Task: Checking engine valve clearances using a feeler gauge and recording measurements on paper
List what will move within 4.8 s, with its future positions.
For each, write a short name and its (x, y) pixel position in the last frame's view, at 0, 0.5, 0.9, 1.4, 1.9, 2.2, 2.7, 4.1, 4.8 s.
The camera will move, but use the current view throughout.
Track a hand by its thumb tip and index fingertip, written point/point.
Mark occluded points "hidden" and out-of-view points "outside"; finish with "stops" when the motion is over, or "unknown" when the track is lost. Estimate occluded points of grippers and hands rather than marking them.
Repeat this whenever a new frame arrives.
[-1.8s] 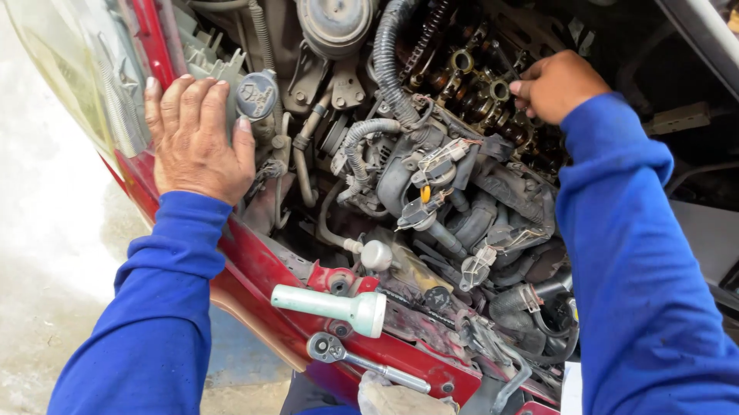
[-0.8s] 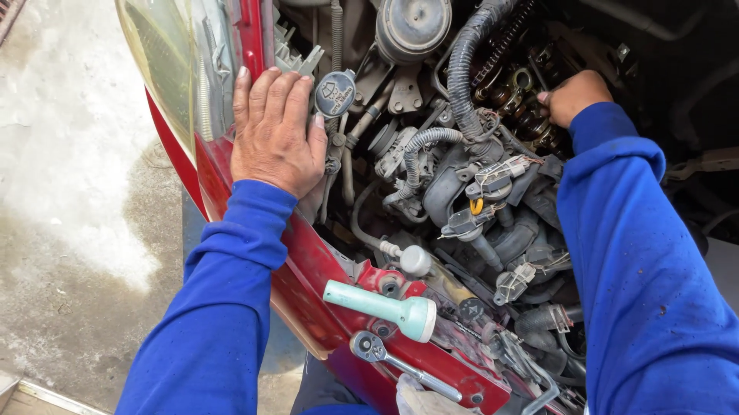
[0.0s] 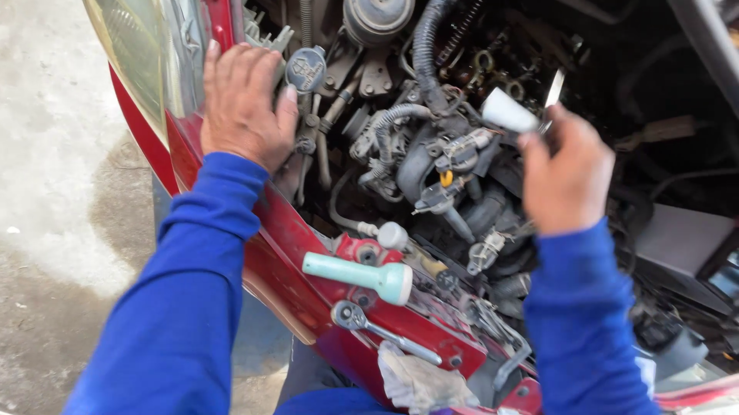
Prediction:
metal feeler gauge: (540, 124) (517, 410) outside outside outside outside outside outside outside
stained light grey rag: (421, 380) (421, 380) (437, 380) outside (462, 382) (437, 379) stops
left hand: (293, 90)/(275, 56) outside (421, 399)/(435, 378) outside outside outside outside outside outside
right hand: (529, 134)/(555, 108) outside/(544, 391) outside outside outside outside outside outside outside

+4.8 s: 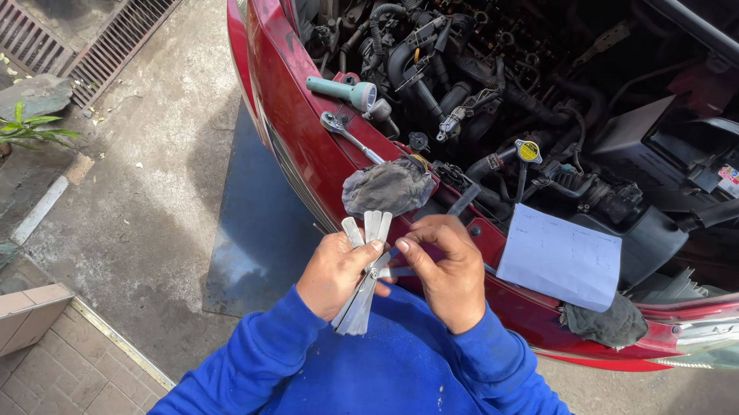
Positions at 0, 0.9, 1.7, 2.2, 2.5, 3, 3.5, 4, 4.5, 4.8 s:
metal feeler gauge: (373, 272) (379, 261) (385, 264) (382, 216) (394, 169) (428, 94) (500, 34) (499, 42) (492, 31) (499, 26)
left hand: (383, 243)/(388, 254) (381, 220)/(396, 233) (403, 235)/(402, 243) (383, 200)/(392, 189) (386, 158)/(378, 156) (398, 103)/(414, 95) (308, 8)/outside (307, 7)/outside stops
right hand: (399, 239)/(409, 241) (419, 252)/(417, 248) (405, 214)/(411, 214) (367, 239)/(399, 194) (391, 200)/(405, 167) (432, 111)/(428, 97) (503, 44)/(503, 19) (507, 44)/(501, 32) (501, 30)/(496, 24) (508, 28)/(501, 21)

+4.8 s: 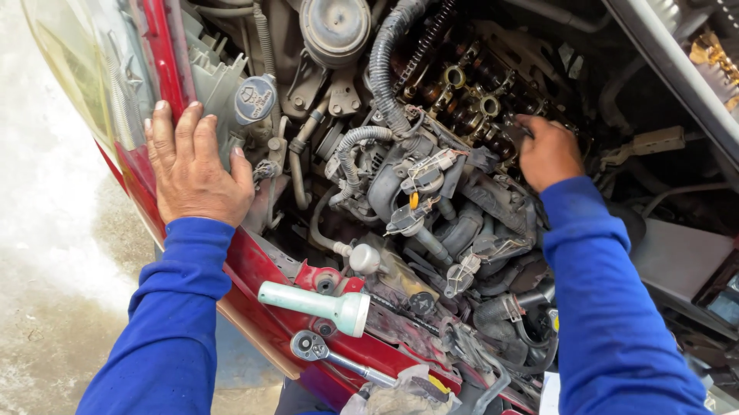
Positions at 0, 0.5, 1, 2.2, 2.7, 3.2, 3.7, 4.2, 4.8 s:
metal feeler gauge: (516, 129) (493, 107) (483, 82) (490, 79) (483, 82) (488, 77) (485, 77) (479, 82) (504, 85)
right hand: (531, 139)/(518, 119) (498, 112)/(498, 102) (485, 95)/(492, 90) (489, 99)/(506, 96) (485, 101)/(501, 96) (492, 95)/(509, 88) (487, 95)/(506, 91) (487, 100)/(502, 96) (506, 102)/(524, 100)

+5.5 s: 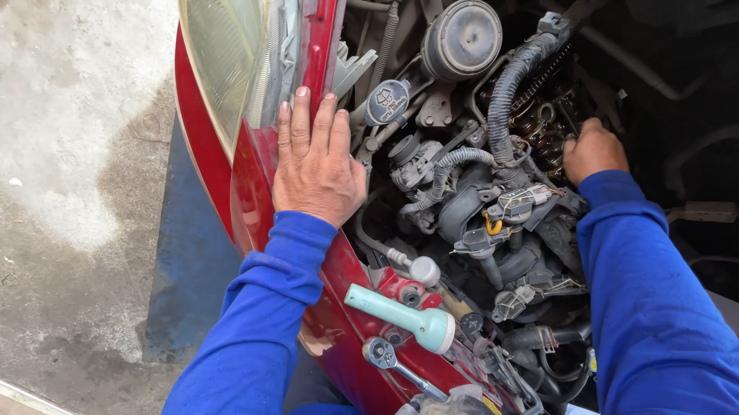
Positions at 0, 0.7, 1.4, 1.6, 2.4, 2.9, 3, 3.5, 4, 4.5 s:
metal feeler gauge: (570, 122) (565, 112) (565, 121) (560, 120) (576, 133) (568, 125) (566, 124) (562, 113) (564, 118) (606, 111)
right hand: (572, 139)/(585, 140) (569, 132)/(579, 132) (562, 137)/(578, 142) (564, 138)/(573, 142) (578, 150)/(589, 151) (573, 142)/(583, 143) (570, 141)/(580, 141) (568, 135)/(576, 137) (568, 139)/(580, 140) (601, 135)/(614, 134)

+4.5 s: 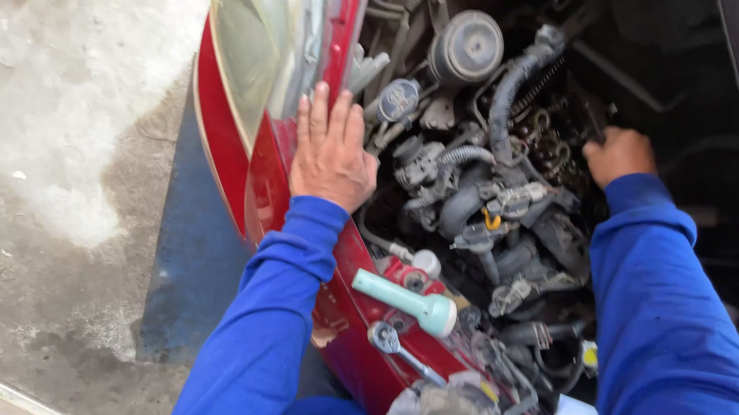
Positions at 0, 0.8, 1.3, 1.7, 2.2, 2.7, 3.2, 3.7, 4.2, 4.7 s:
metal feeler gauge: (596, 124) (426, 413) outside outside stops
white paper sheet: (575, 407) (575, 407) (575, 407) (575, 407) (575, 407) (575, 407) outside (551, 401) outside outside
left hand: (361, 154)/(358, 106) outside outside outside outside outside outside outside outside outside
right hand: (592, 146)/(604, 146) outside/(466, 407) outside outside outside outside outside outside outside outside

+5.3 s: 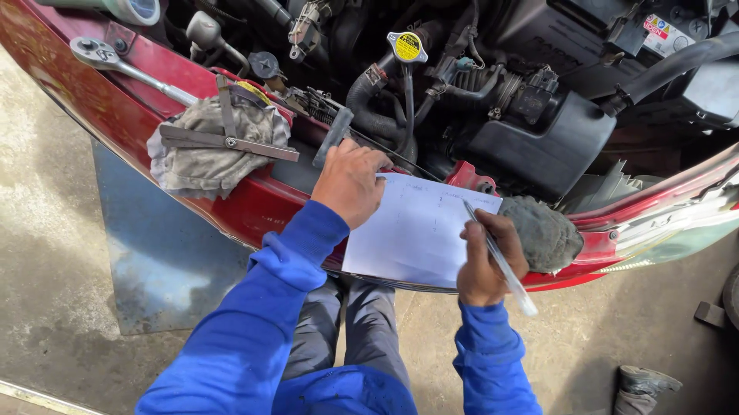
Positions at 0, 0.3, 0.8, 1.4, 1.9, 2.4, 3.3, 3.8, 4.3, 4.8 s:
white paper sheet: (418, 231) (418, 225) (421, 217) stops
clear ballpoint pen: (500, 258) (479, 244) (472, 238) (446, 239) (445, 244) (442, 247) stops
left hand: (382, 181)/(386, 170) (367, 190)/(370, 165) (394, 272)/(402, 234) (392, 272)/(394, 231) (386, 265)/(391, 232) (388, 257)/(396, 228) stops
right hand: (474, 221)/(480, 214) (455, 201)/(459, 202) (443, 199)/(453, 201) (409, 209)/(415, 206) (414, 212)/(420, 206) (411, 219)/(417, 219) stops

